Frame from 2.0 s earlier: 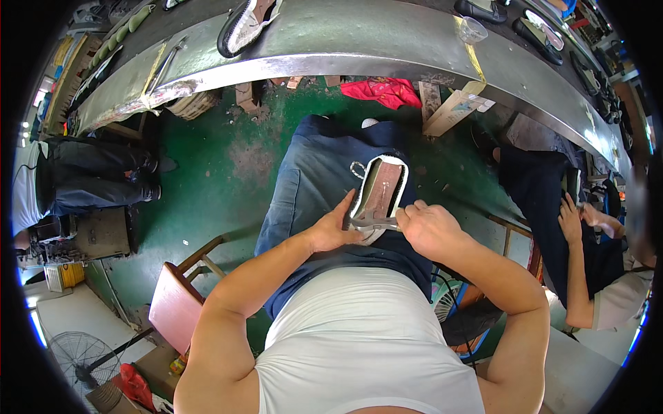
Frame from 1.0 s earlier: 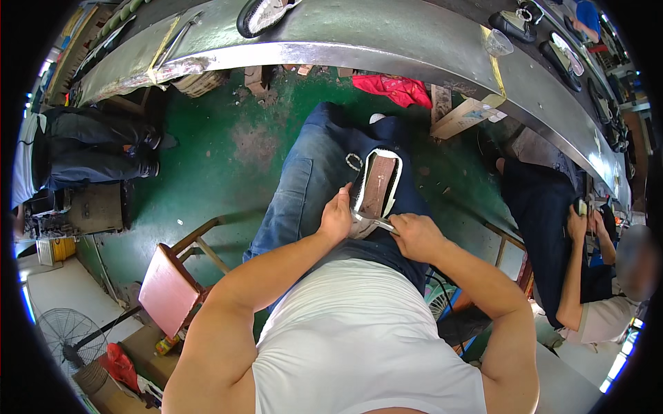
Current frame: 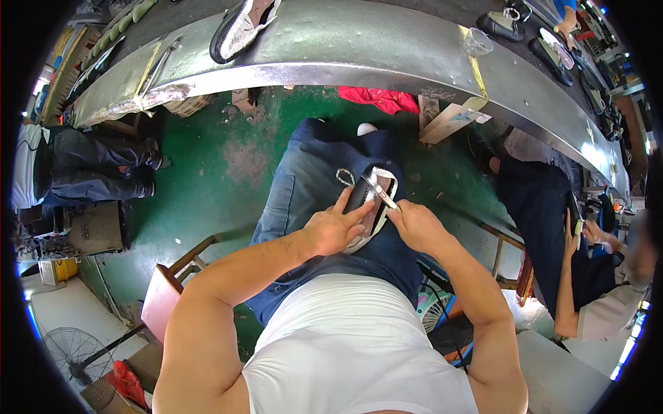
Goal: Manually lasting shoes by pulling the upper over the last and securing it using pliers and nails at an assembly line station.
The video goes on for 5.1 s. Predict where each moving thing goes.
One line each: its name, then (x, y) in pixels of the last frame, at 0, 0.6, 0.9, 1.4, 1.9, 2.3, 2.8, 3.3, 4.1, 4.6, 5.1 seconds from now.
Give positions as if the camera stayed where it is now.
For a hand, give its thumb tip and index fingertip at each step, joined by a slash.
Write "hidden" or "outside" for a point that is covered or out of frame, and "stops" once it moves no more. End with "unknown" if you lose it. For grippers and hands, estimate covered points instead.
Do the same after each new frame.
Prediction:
metal lasting pliers: (386, 199) (374, 223) (406, 220) (406, 227) (385, 221) (378, 212) (378, 207) (381, 223) (377, 214) (386, 218) (394, 213)
black and olive shoe on last: (371, 207) (363, 208) (364, 199) (350, 213) (367, 211) (357, 208) (358, 205) (362, 206) (361, 210) (356, 207) outside
left hand: (360, 227)/(371, 202) (349, 238)/(335, 205) (342, 235)/(334, 185) (369, 189)/(362, 173) (357, 215)/(348, 216) (342, 195)/(356, 187) (352, 201)/(343, 180) (356, 206)/(360, 180) (362, 221)/(344, 187) (339, 230)/(335, 199) (328, 9)/(329, 1)
right hand: (389, 213)/(400, 214) (379, 243)/(389, 246) (402, 239)/(402, 244) (406, 252)/(404, 244) (395, 246)/(397, 237) (385, 231)/(391, 226) (383, 229)/(382, 223) (379, 232)/(378, 242) (383, 226)/(395, 228) (388, 237)/(391, 239) (400, 218)/(391, 231)

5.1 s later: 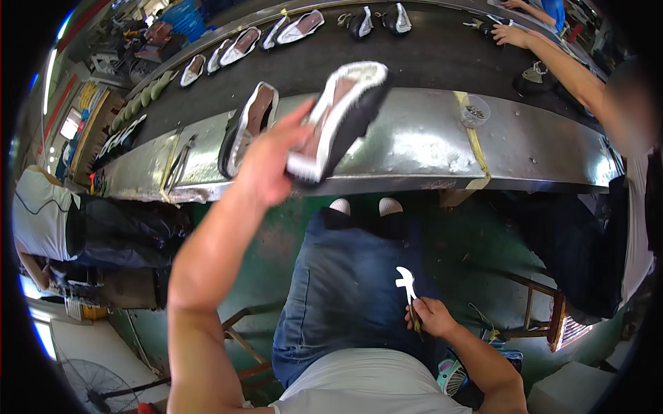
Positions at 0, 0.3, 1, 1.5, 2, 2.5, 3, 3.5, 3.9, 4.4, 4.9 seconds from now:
metal lasting pliers: (410, 295) (411, 294) (408, 293) (411, 299) (377, 300) (377, 297) (369, 292) (379, 307) (372, 296) (399, 280) (402, 285)
black and olive shoe on last: (338, 122) (356, 44) (352, 72) stops
black and olive shoe on last: (247, 126) (247, 126) (232, 136) (349, 301) (355, 299) (358, 295) (350, 296) (362, 331) (362, 326) (369, 283) (373, 293)
left hand: (313, 125)/(316, 106) (346, 61)/(353, 42) (249, 92)/(248, 92) (342, 282)/(328, 246) (346, 286)/(343, 256) (347, 276)/(345, 250) (339, 272)/(338, 250) (361, 353)/(348, 317) (367, 347)/(343, 310) (357, 301)/(348, 270) (353, 313)/(369, 294)
right hand: (416, 300)/(409, 311) (417, 300)/(406, 313) (415, 297)/(404, 310) (408, 321)/(408, 316) (379, 324)/(378, 316) (377, 311)/(376, 314) (378, 309)/(384, 302) (369, 327)/(370, 310) (362, 316)/(361, 302) (387, 292)/(392, 291) (390, 309)/(394, 297)

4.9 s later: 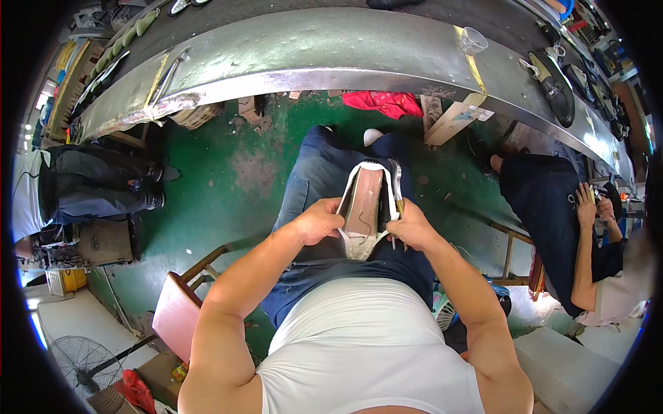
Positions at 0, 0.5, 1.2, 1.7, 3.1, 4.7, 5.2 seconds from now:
metal lasting pliers: (397, 199) (389, 224) (382, 212) (395, 187) (421, 206) (394, 218) (394, 178)
black and olive shoe on last: (365, 209) (378, 205) (370, 199) (374, 197) (362, 163) (371, 203) (371, 206)
left hand: (348, 224)/(363, 206) (367, 240)/(353, 206) (341, 197)/(346, 197) (366, 208)/(367, 184) (365, 148)/(347, 123) (371, 184)/(362, 177) (378, 189)/(360, 180)
right hand: (385, 224)/(388, 212) (406, 238)/(403, 219) (394, 231)/(399, 221) (399, 208)/(407, 211) (419, 216)/(413, 221) (389, 228)/(385, 232) (401, 189)/(409, 198)

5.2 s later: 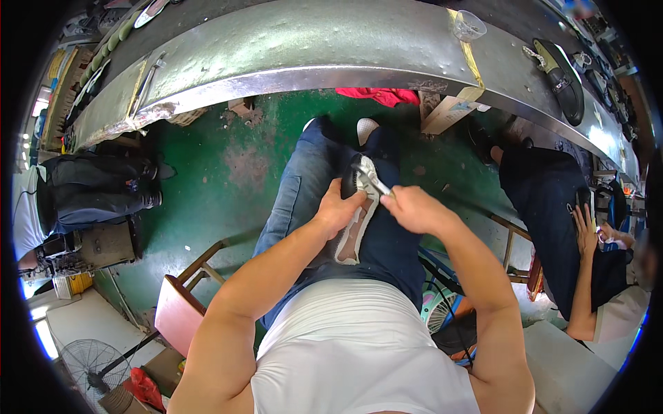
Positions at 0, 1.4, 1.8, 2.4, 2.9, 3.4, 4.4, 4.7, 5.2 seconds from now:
metal lasting pliers: (377, 184) (371, 224) (392, 179) (400, 210) (380, 235) stops
black and olive shoe on last: (357, 209) (356, 210) (355, 206) (343, 142) (336, 80) (354, 84) (501, 9) stops
left hand: (364, 192)/(347, 180) (353, 246)/(328, 196) (352, 249)/(329, 195) (296, 156)/(333, 128) (290, 77)/(343, 75) (327, 88)/(354, 101) (278, 43)/(266, 40) outside outside
right hand: (386, 194)/(396, 202) (379, 236)/(391, 236) (392, 189)/(388, 205) (396, 211)/(394, 226) (394, 237)/(399, 221) (357, 143)/(382, 76) (387, 13)/(391, 6) (384, 15)/(388, 7) (381, 18)/(384, 5)

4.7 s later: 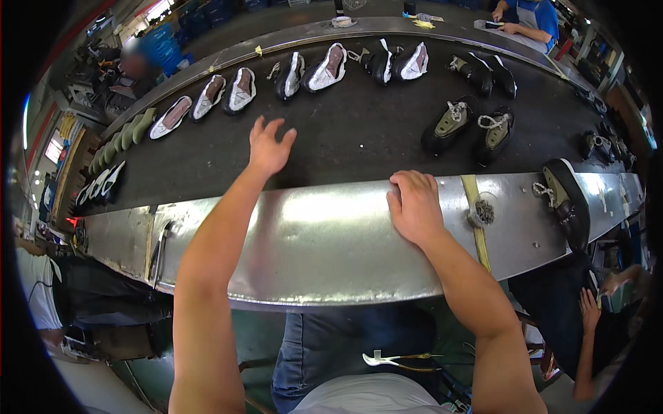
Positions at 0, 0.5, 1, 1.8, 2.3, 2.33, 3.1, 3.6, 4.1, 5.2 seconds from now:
metal lasting pliers: (396, 360) (396, 360) (396, 360) (401, 373) (405, 361) (401, 361) (383, 346) (419, 365) (393, 367) hidden
black and olive shoe on last: (326, 68) (335, 65) (286, 186) (271, 298) (354, 397) (353, 397) (351, 394) (355, 406) (363, 412) (379, 402)
black and olive shoe on last: (290, 76) (298, 65) (249, 166) (221, 226) stops
left hand: (294, 132)/(283, 121) (324, 78)/(300, 79) (250, 197)/(231, 196) (301, 237)/(285, 197) (349, 368)/(344, 342) (347, 368)/(346, 343) (343, 361)/(341, 342) (364, 403)/(341, 377) (372, 412)/(355, 398) (365, 391)/(382, 386)
right hand: (393, 195)/(396, 183) (391, 204)/(393, 184) (388, 195)/(391, 180) (408, 403)/(414, 387) (396, 403)/(393, 395) (392, 405)/(388, 396) (377, 376)/(381, 368) (396, 407)/(398, 395) (377, 402)/(378, 386) (395, 376)/(383, 385)

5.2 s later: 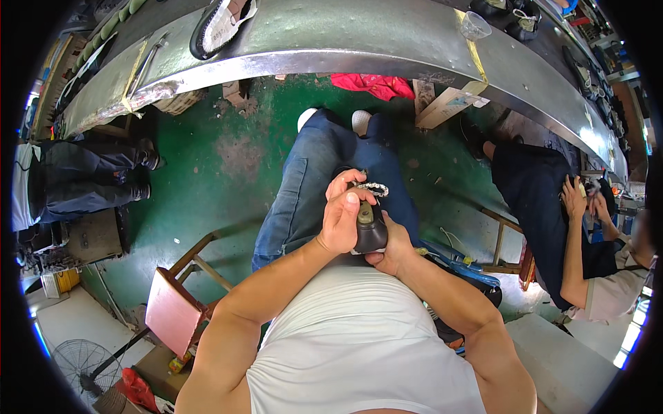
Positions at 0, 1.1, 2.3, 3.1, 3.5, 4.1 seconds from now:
metal lasting pliers: hidden (386, 251) (382, 225) (386, 199) (387, 177) (373, 209)
black and olive shoe on last: (368, 223) (357, 171) (366, 195) (368, 190) (368, 189) (365, 194)
left hand: (354, 195)/(372, 200) (356, 197)/(340, 140) (346, 235)/(335, 192) (352, 203)/(350, 180) (363, 208)/(367, 180) (353, 225)/(334, 189)
right hand: (382, 209)/(368, 218) (362, 202)/(371, 144) (396, 237)/(389, 213) (400, 217)/(403, 205) (391, 189)/(397, 189) (381, 226)/(389, 226)

